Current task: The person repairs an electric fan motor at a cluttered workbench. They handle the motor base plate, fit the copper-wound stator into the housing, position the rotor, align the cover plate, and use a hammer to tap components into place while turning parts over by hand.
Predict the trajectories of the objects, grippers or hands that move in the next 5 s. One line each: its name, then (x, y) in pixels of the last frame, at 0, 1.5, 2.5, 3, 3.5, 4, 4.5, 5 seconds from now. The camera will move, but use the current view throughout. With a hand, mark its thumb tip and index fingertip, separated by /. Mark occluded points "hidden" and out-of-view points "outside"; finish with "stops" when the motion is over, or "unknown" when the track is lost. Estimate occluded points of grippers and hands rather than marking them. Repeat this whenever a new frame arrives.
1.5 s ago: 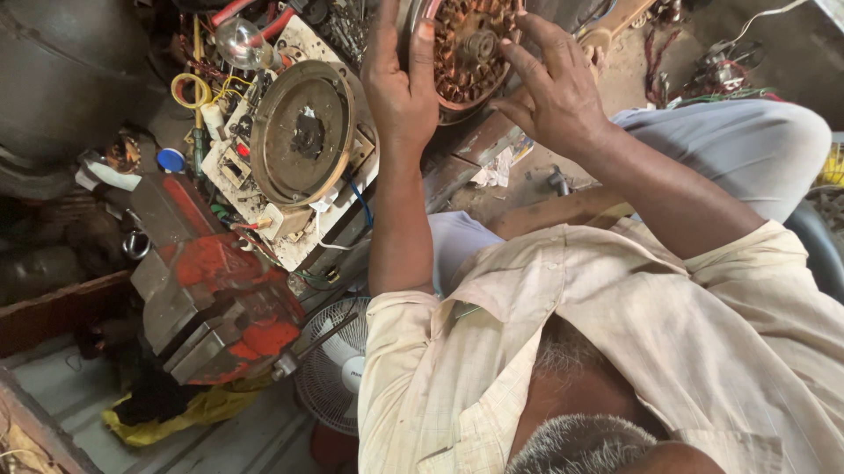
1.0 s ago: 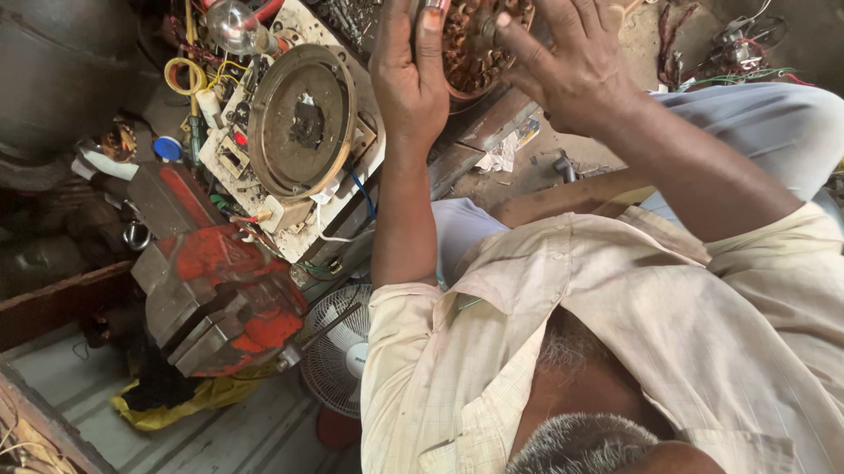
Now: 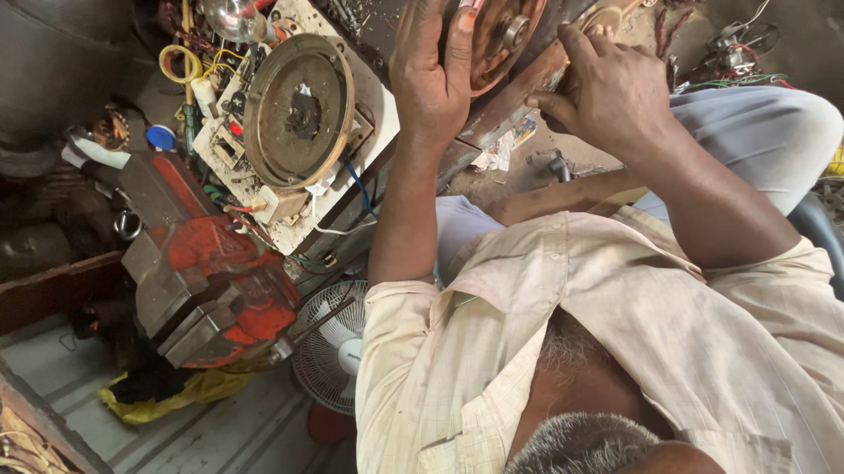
fan motor housing with copper-wound stator: (491, 29) (516, 31) (510, 32) (485, 29) (449, 19) (441, 14) stops
left hand: (465, 19)/outside (499, 38)/outside (493, 34)/outside (450, 13)/outside outside outside stops
right hand: (529, 106)/(570, 20) (530, 74)/(554, 38) (534, 64)/(548, 36) (506, 55)/(518, 16) (471, 39)/(500, 35) (458, 32)/(484, 7) (449, 28)/outside (453, 31)/outside

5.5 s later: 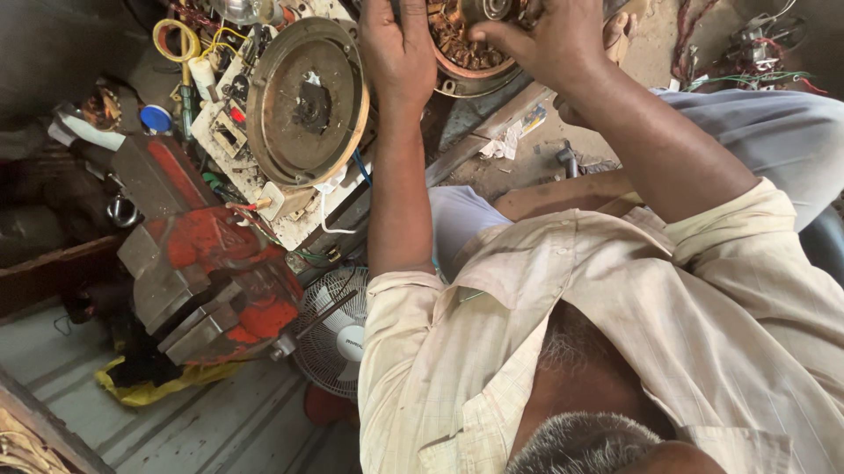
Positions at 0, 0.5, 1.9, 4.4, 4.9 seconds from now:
fan motor housing with copper-wound stator: (477, 20) (480, 23) (483, 21) outside outside
right hand: (485, 38)/(513, 7) (496, 33)/(523, 20) (487, 30)/(526, 9) outside outside

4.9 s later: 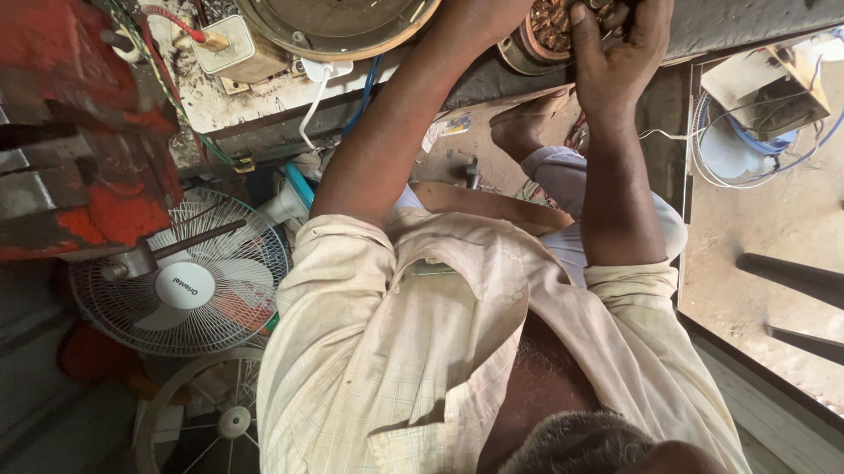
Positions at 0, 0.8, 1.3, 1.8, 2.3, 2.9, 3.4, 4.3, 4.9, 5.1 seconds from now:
fan motor housing with copper-wound stator: (564, 16) (625, 34) (610, 30) (604, 40) (622, 52) (626, 55) (623, 53) (614, 61) stops
right hand: (580, 7)/outside (585, 77)/(614, 64) (546, 99)/(577, 60) (562, 101)/(624, 51) (560, 116)/(656, 74) (553, 109)/(637, 73) (549, 107)/(646, 68) (555, 113)/(646, 67) (547, 110)/(649, 66) (559, 105)/(652, 67)

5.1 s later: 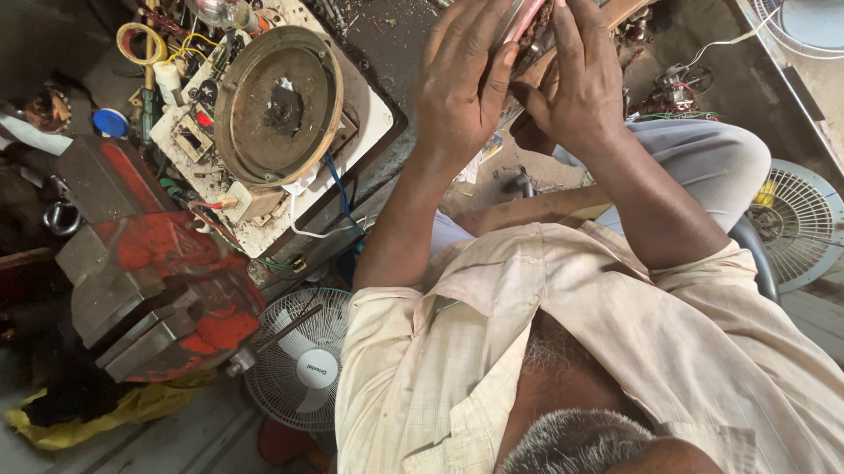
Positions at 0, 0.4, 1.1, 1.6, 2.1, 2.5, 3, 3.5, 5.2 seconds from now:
fan motor housing with copper-wound stator: (526, 26) (520, 30) (522, 24) outside outside (529, 4) (482, 23) (422, 31) hidden
left hand: (511, 48)/outside (510, 47)/outside (513, 48)/outside (537, 6)/outside outside (525, 35)/outside (485, 44)/outside (407, 28)/outside unknown
right hand: (520, 86)/(564, 9) (514, 100)/(583, 13) (509, 94)/(538, 29) (541, 84)/outside (529, 89)/outside (525, 106)/(546, 30) (481, 128)/(506, 52) (462, 140)/(468, 53) (405, 115)/(371, 92)

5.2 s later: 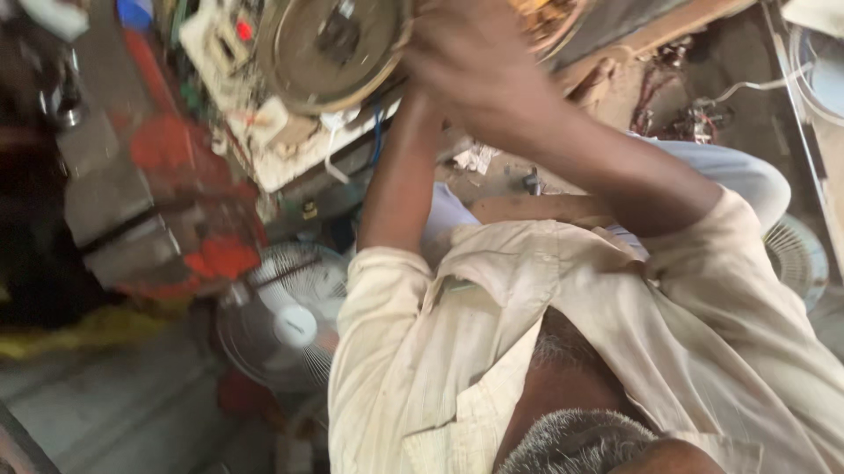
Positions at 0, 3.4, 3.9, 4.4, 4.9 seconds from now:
round cream metal motor cover plate: (335, 37) hidden hidden outside outside

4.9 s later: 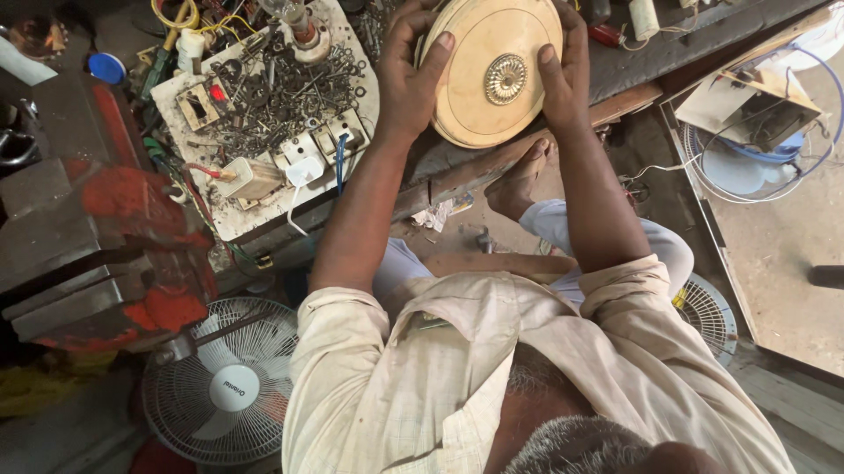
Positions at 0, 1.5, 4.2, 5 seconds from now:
round cream metal motor cover plate: (493, 71) (484, 73) (510, 74) (514, 77)
left hand: (451, 32)/(446, 15) (447, 56)/(431, 21) unknown
right hand: (543, 35)/outside (542, 24)/(531, 1) (587, 29)/(574, 7) (585, 32)/(573, 13)

